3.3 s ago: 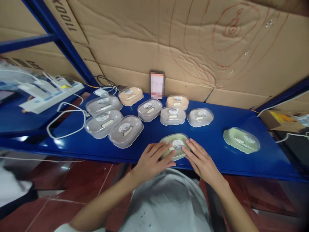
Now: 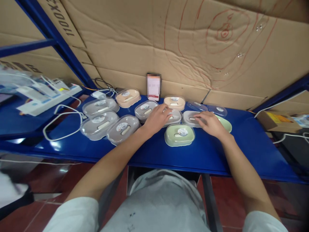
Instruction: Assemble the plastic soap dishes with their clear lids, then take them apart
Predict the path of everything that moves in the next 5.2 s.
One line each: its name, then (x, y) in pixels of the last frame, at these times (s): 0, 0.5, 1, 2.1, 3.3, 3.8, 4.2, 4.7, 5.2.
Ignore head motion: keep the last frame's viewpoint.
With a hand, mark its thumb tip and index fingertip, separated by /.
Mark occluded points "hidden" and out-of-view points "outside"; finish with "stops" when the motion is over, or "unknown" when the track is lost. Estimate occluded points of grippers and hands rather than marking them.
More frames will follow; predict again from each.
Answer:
green soap dish tray: (180, 135) (180, 135) (180, 135) (185, 137) (192, 139) (190, 139) (190, 141) (188, 135) (187, 138)
green soap dish tray: (224, 124) (224, 124) (216, 122) (222, 120) stops
grey soap dish tray: (172, 117) (172, 117) (170, 116) (160, 115) stops
peach soap dish tray: (174, 103) (174, 103) (174, 103) (174, 103) (174, 103) (174, 103) (171, 104) (188, 99) (180, 105)
clear lid with sticker: (181, 132) (181, 132) (181, 132) (194, 121) (200, 124) (200, 124) (200, 124) (200, 124) (209, 137)
clear lid with sticker: (175, 101) (175, 101) (175, 101) (175, 101) (174, 101) (181, 95) stops
cream soap dish base: hidden hidden hidden hidden (182, 148) (182, 148) (182, 148) (182, 148) (170, 132)
left hand: (171, 114)/(172, 112) (165, 126)/(170, 123) (166, 124)/(168, 121) (182, 150)/(183, 141) (188, 158)/(198, 144) (187, 154)/(197, 142) (187, 153)/(196, 142) (183, 142)/(189, 141) (183, 144)/(188, 144)
right hand: (196, 119)/(191, 116) (196, 119)/(191, 113) (213, 122)/(211, 118) (199, 118)/(197, 112) (181, 103)/(175, 103) (177, 108)/(171, 98) (176, 106)/(172, 105) (196, 94)/(192, 92) (208, 149)/(206, 145)

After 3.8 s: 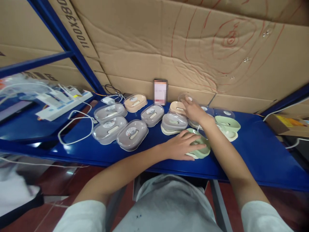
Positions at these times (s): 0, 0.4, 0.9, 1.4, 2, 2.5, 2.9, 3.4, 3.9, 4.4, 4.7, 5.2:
green soap dish tray: (198, 144) (198, 145) (196, 140) (195, 143) (206, 130) (206, 107) stops
peach soap dish tray: (178, 108) (177, 108) (194, 104) (186, 109) stops
grey soap dish tray: (132, 135) (132, 135) (132, 135) (132, 135) (132, 135) (132, 135) (137, 133) (145, 141) (158, 146) (174, 155) (172, 156) (205, 138)
clear lid with sticker: (207, 128) (207, 128) (207, 128) (217, 142) hidden hidden hidden hidden hidden hidden hidden hidden
clear lid with sticker: (131, 132) (131, 132) (131, 132) (131, 132) (131, 132) (131, 132) (137, 131) (144, 138) (158, 143) (195, 139) (198, 137) (198, 137)
cream soap dish base: (188, 152) (188, 152) (188, 152) (178, 137) (211, 142) (195, 103) stops
left hand: (195, 159)/(205, 146) (195, 158)/(204, 147) (190, 146)/(196, 145) (191, 149)/(196, 149) (203, 135)/(214, 135) (202, 116)/(210, 116) (148, 130)/(145, 117) (145, 150)/(147, 138) (158, 159)/(153, 135) (169, 170)/(175, 153) (170, 170)/(173, 155) (169, 165)/(172, 155)
right hand: (183, 112)/(177, 102) (182, 110)/(177, 109) (202, 98)/(198, 96) (217, 154)/(214, 150) (219, 117)/(218, 110) (213, 123)/(213, 114) (194, 134)/(188, 126) (169, 127)/(166, 114) (172, 146)/(165, 132) (202, 153)/(200, 139) (182, 168)/(177, 155) (206, 152)/(205, 143)

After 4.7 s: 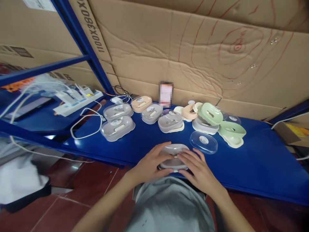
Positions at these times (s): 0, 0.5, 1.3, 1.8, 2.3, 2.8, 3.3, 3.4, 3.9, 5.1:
grey soap dish tray: (174, 157) (208, 142) (220, 144) stops
grey soap dish tray: (152, 113) (152, 113) (154, 114) (149, 133) (153, 145) (157, 151) (162, 140) (169, 142) (180, 126) (180, 126)
grey soap dish tray: (118, 128) (118, 128) (118, 128) (118, 128) (118, 128) (118, 128) (118, 128) (118, 128) (117, 128) (170, 165)
clear lid with sticker: (151, 110) (151, 110) (154, 111) (148, 130) (152, 143) (144, 131) (134, 127) stops
clear lid with sticker: (117, 124) (117, 124) (117, 124) (117, 124) (117, 124) (117, 124) (117, 124) (117, 124) (117, 124) (171, 161)
cream soap dish base: hidden (174, 153) (180, 148) (180, 148) (180, 148) (180, 148) (180, 148) (181, 148) (181, 149) (174, 139)
cream soap dish base: hidden hidden hidden hidden hidden hidden (150, 144) (152, 142) (155, 136) (155, 136)
left hand: (171, 171)/(175, 157) (171, 166)/(174, 156) (155, 123)/(154, 109) (147, 144)/(144, 129) (145, 151)/(146, 139) (144, 145)/(143, 130) (151, 153)/(151, 140) (150, 153)/(153, 142) (141, 135)/(139, 126) (169, 177)/(172, 158)
right hand: (183, 171)/(179, 156) (208, 156)/(208, 147) (197, 162)/(193, 153) (187, 164)/(182, 154) (164, 163)/(157, 152) (161, 165)/(158, 162) (159, 153)/(158, 148) (167, 153)/(165, 149) (175, 160)/(169, 151) (179, 183)/(173, 162)

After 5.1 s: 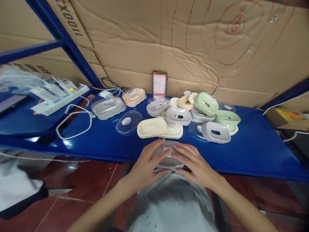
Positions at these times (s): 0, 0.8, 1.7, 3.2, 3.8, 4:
grey soap dish tray: (169, 157) (173, 153) (153, 123) (149, 117) stops
peach soap dish tray: (134, 97) (134, 97) (134, 97) (171, 159) (177, 153) (177, 152)
clear lid with sticker: (169, 153) (180, 115) (182, 118) stops
clear lid with sticker: (133, 94) (133, 94) (133, 94) (170, 158) (226, 112) (226, 115)
cream soap dish base: hidden hidden (171, 151) (178, 110) stops
left hand: (168, 169)/(171, 150) (172, 165)/(178, 157) (154, 134)/(157, 127) (165, 175)/(171, 154) (171, 166)/(179, 154) (172, 166)/(177, 156)
right hand: (178, 172)/(172, 153) (183, 134)/(176, 123) (177, 164)/(170, 158) (180, 174)/(176, 160) (228, 121)/(230, 113) (224, 123)/(230, 111)

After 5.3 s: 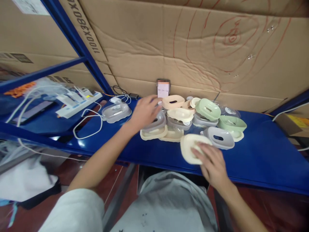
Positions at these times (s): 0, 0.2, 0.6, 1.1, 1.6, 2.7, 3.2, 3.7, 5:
grey soap dish tray: (219, 138) (219, 138) (219, 138) (219, 138) (219, 138) (219, 138) (219, 138) (219, 138) (185, 149)
grey soap dish tray: (116, 113) (120, 112) (118, 115) (120, 113) (137, 108) (142, 105) (138, 103) stops
clear lid with sticker: (116, 109) (120, 108) (118, 112) (120, 110) (136, 105) hidden hidden (125, 101) (126, 109)
cream soap dish base: (196, 149) (203, 110) (195, 103) stops
left hand: (160, 107)/(161, 100) (125, 113)/(125, 105) (120, 121)/(114, 111) (121, 117)/(116, 109) (137, 107)/(134, 103) (141, 107)/(141, 107) (133, 100)/(133, 98) (129, 98)/(126, 93) (174, 170)/(178, 153)
right hand: (202, 159)/(192, 150) (203, 122)/(193, 113) (188, 115)/(183, 106) (186, 141)/(181, 131) (187, 139)/(184, 132) (185, 157)/(181, 147) (185, 158)/(182, 148) (185, 158)/(182, 148) (192, 168)/(185, 162)

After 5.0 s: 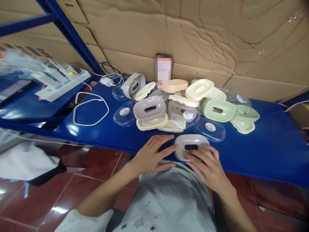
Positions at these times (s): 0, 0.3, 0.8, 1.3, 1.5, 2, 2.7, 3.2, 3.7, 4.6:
grey soap dish tray: (192, 147) (188, 145) (191, 140) (196, 137) (191, 139) (173, 148) (171, 149) (171, 144) (171, 147) (173, 149)
clear lid with sticker: (186, 115) (186, 115) (186, 115) (186, 115) (186, 115) (186, 115) (185, 122) (174, 123) (167, 143) (169, 146)
cream soap dish base: (152, 123) (152, 122) (162, 127) (164, 138) (163, 141) hidden hidden hidden hidden hidden
left hand: (174, 162)/(180, 146) (155, 135)/(159, 124) (153, 139)/(157, 135) (158, 150)/(164, 149) (160, 153)/(165, 148) (167, 164)/(171, 140) (164, 162)/(172, 145) (167, 163)/(165, 128) (168, 162)/(170, 133) (168, 163)/(171, 136)
right hand: (193, 161)/(187, 154) (189, 159)/(186, 147) (193, 153)/(192, 142) (199, 151)/(198, 140) (194, 154)/(194, 146) (185, 163)/(179, 157) (197, 135)/(192, 120) (184, 136)/(176, 124) (173, 159)/(164, 150) (177, 162)/(171, 153)

